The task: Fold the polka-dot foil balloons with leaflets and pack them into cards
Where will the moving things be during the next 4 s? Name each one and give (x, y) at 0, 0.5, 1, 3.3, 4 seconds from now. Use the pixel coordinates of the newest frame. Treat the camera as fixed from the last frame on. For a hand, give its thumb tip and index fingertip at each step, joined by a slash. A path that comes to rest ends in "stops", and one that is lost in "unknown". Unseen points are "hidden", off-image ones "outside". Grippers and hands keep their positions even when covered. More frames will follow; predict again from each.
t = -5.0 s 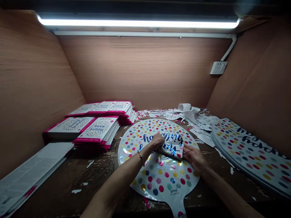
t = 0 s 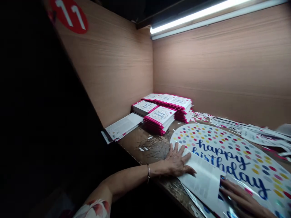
pink and white card sleeve: (200, 178) (196, 175) (202, 185) (228, 199) (218, 176)
left hand: (200, 174)/(194, 155) (197, 171)/(195, 157) (200, 178)/(199, 159) (224, 203)/(241, 203) (209, 199)/(203, 201)

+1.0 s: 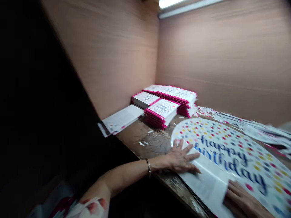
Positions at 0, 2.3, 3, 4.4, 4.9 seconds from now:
pink and white card sleeve: (205, 180) (241, 198) (231, 176) outside outside
left hand: (203, 174)/(201, 155) (227, 200)/(244, 200) (213, 197)/(206, 198) outside/(278, 181) (243, 171)/(233, 173)

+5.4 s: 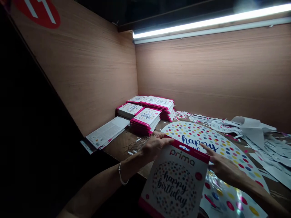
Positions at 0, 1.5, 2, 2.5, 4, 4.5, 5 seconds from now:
pink and white card sleeve: (175, 180) (139, 97) stops
polka-dot birthday foil balloon: (207, 154) (207, 154) (207, 154) (207, 154) (200, 150) (198, 148) (197, 146)
left hand: (179, 141)/(176, 144) (142, 101)/(140, 99) (177, 132)/(177, 130) (196, 174)/(198, 161) (202, 192)/(209, 175) (205, 173)/(203, 180) (205, 168)/(203, 174)
right hand: (202, 160)/(200, 162) (166, 142)/(164, 144) (183, 125)/(180, 127) (213, 196)/(208, 191) (217, 192)/(217, 199) (222, 185)/(216, 183) (223, 177)/(228, 187)

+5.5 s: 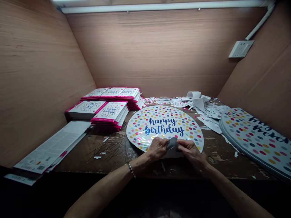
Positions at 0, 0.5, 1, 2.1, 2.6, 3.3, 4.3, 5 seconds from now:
polka-dot birthday foil balloon: (164, 128) (164, 127) (163, 127) (162, 127) (163, 126) (164, 126) (180, 128) (180, 129)
left hand: (166, 144)/(166, 150) (165, 147)/(165, 151) (166, 147)/(164, 150) (156, 141)/(158, 147) (150, 139)/(152, 142) (162, 156)/(163, 155) (139, 120)/(150, 126) (149, 106)/(153, 111)
right hand: (177, 146)/(176, 150) (175, 144)/(175, 147) (171, 145)/(173, 147) (163, 141)/(166, 141) (169, 139)/(167, 134) (166, 131)/(166, 134) (165, 162)/(159, 160) unknown

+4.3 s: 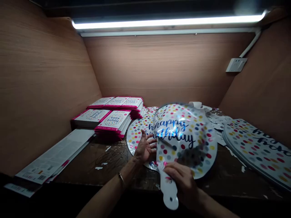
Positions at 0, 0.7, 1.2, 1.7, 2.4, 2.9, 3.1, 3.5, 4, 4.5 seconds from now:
polka-dot birthday foil balloon: (183, 138) (184, 138) (174, 151) (175, 149) (178, 162) (173, 148) (171, 146) (178, 147) (189, 159) (174, 150)
left hand: (143, 129)/(153, 135) (152, 115)/(156, 120) (150, 118)/(144, 118) (143, 198)/(155, 174) (135, 188)/(146, 181) (146, 141)/(140, 148) unknown

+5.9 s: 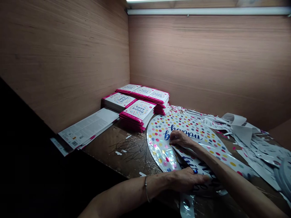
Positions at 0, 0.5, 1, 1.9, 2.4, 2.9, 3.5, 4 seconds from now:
polka-dot birthday foil balloon: (198, 165) (203, 162) (208, 152) (194, 179) (189, 177) (188, 165) (200, 163) (191, 153)
left hand: (209, 180)/(204, 185) (216, 187)/(214, 187) (176, 168)/(171, 166) (188, 193)/(188, 160) outside (170, 156)/(168, 160) (211, 184)/(209, 181) (189, 140)/(186, 143)
right hand: (169, 143)/(170, 141) (179, 133)/(183, 135) (259, 213)/(234, 195) (188, 150)/(183, 140) (192, 153)/(186, 143) (209, 149)/(207, 136) (193, 185)/(181, 181) (203, 154)/(202, 156)

